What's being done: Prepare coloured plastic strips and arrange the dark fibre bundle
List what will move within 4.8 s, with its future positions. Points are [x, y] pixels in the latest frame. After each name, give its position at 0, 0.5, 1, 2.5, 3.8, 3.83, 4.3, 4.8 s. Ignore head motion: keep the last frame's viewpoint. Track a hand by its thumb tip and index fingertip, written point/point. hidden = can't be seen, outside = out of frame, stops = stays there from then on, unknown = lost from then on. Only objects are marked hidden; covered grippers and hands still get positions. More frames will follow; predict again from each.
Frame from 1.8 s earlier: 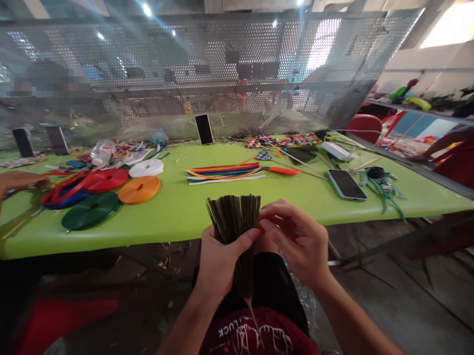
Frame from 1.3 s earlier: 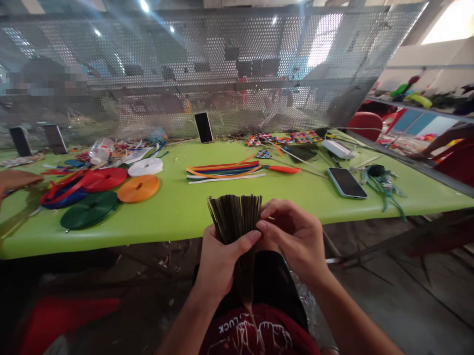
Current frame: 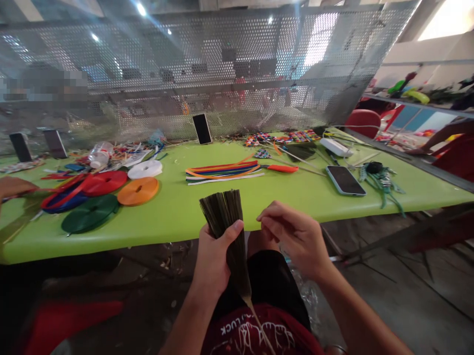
dark fibre bundle: [231, 240] [243, 231] [243, 232] [240, 233] [231, 232] [230, 230] [207, 221] [235, 240]
left hand: [244, 221]/[235, 225] [265, 231]/[254, 223] [267, 233]/[261, 224] [262, 235]/[255, 228] [255, 231]/[246, 228] [253, 231]/[245, 228] [224, 214]/[219, 217] [236, 216]/[240, 226]
right hand: [266, 220]/[262, 227] [273, 227]/[265, 229] [268, 227]/[263, 231] [261, 229]/[260, 234] [265, 231]/[268, 235] [266, 232]/[269, 236] [323, 265]/[324, 269] [342, 245]/[346, 255]

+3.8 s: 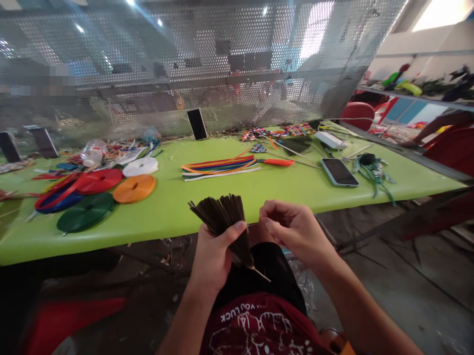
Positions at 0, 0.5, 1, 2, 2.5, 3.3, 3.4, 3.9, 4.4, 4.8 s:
dark fibre bundle: [225, 223] [202, 214] [230, 232] [207, 244] [199, 261] [197, 240] [196, 240] [193, 257] stops
left hand: [248, 222]/[240, 221] [218, 207]/[215, 210] [231, 209]/[236, 219] [250, 245]/[247, 239] [249, 243]/[250, 238] [248, 234]/[243, 234] [248, 233]/[242, 233] [241, 233]/[237, 231] [237, 235]/[233, 234] [239, 239]/[235, 238]
right hand: [260, 223]/[264, 227] [316, 253]/[318, 257] [334, 234]/[338, 243] [269, 241]/[259, 241] [262, 241]/[251, 243] [259, 233]/[250, 238] [257, 230]/[250, 236] [264, 225]/[260, 228] [271, 221]/[268, 225] [264, 231]/[257, 234]

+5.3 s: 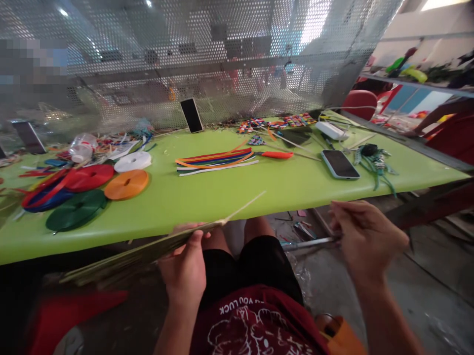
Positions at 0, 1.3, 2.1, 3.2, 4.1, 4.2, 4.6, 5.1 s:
dark fibre bundle: [144, 254] [200, 260] [201, 258] [198, 266] [200, 269] [200, 270] [202, 274] [202, 274]
left hand: [206, 230]/[200, 229] [247, 240]/[241, 241] [246, 235]/[241, 236] [242, 238]/[239, 237] [239, 238]/[238, 239] [238, 239]/[238, 238] [240, 240]/[240, 240] [241, 237]/[242, 239]
right hand: [331, 207]/[332, 206] [265, 236]/[254, 233] [261, 233]/[252, 229] [259, 233]/[251, 235] stops

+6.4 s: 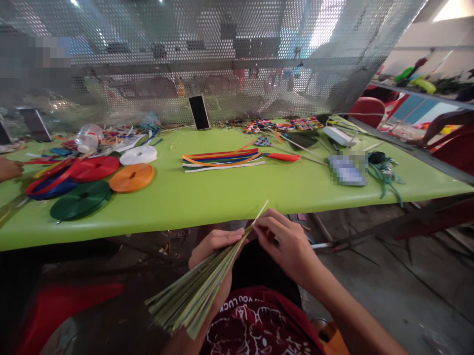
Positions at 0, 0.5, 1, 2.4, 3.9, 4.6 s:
dark fibre bundle: [201, 284] [200, 267] [202, 271] [216, 262] [261, 245] [259, 243]
left hand: [244, 241]/[243, 240] [246, 238]/[244, 238] [245, 237]/[245, 235] [250, 237]/[252, 240] [258, 237]/[248, 249] [257, 217]/[255, 224]
right hand: [258, 227]/[253, 232] [265, 235]/[253, 233] [263, 227]/[254, 234] [321, 228]/[316, 219] [257, 211]/[249, 215] [256, 205]/[258, 217]

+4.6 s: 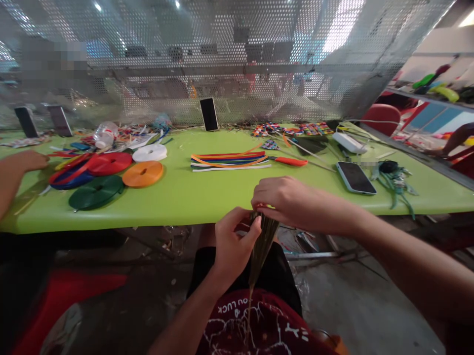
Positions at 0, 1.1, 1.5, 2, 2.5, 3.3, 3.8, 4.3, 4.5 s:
dark fibre bundle: [261, 243] [256, 209] [235, 175] [230, 183] [233, 190] [231, 189] stops
left hand: [260, 218]/[258, 225] [258, 192]/[261, 196] [246, 162]/[244, 165] [240, 171]/[239, 174] [244, 175]/[243, 177] [241, 174]/[239, 176] stops
right hand: [261, 206]/[262, 218] [262, 187]/[264, 190] [250, 161]/[249, 161] [247, 170]/[246, 171] [248, 176]/[249, 175] [248, 176]/[249, 174] stops

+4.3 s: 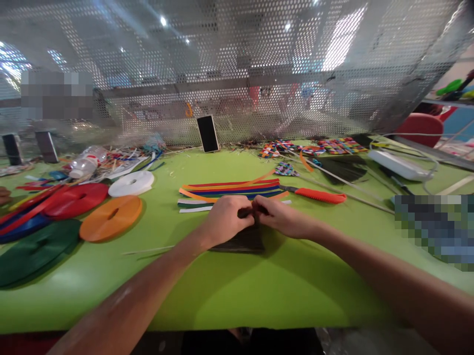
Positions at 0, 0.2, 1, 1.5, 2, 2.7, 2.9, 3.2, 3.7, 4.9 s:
dark fibre bundle: [236, 239] [236, 237] [236, 231] [241, 241] [238, 242] [235, 238] [235, 239] [234, 236] [235, 240] [228, 265]
orange-handled knife: [315, 194] [315, 194] [315, 194] [315, 194] [315, 194] [315, 194] [315, 194] [315, 194] [315, 194] [306, 231]
left hand: [251, 216]/[250, 221] [251, 214]/[248, 220] [249, 207]/[248, 212] [259, 218]/[258, 223] [255, 218]/[255, 224] [257, 213]/[253, 214] [256, 213]/[255, 212] [256, 215]/[255, 213] [257, 220]/[257, 220] [243, 268]/[261, 260]
right hand: [259, 217]/[260, 215] [257, 214]/[259, 214] [254, 207]/[256, 208] [263, 216]/[260, 210] [257, 220]/[257, 214] [258, 207]/[256, 209] [258, 206]/[252, 210] [259, 210]/[254, 214] [263, 214]/[262, 220] [302, 237]/[287, 235]

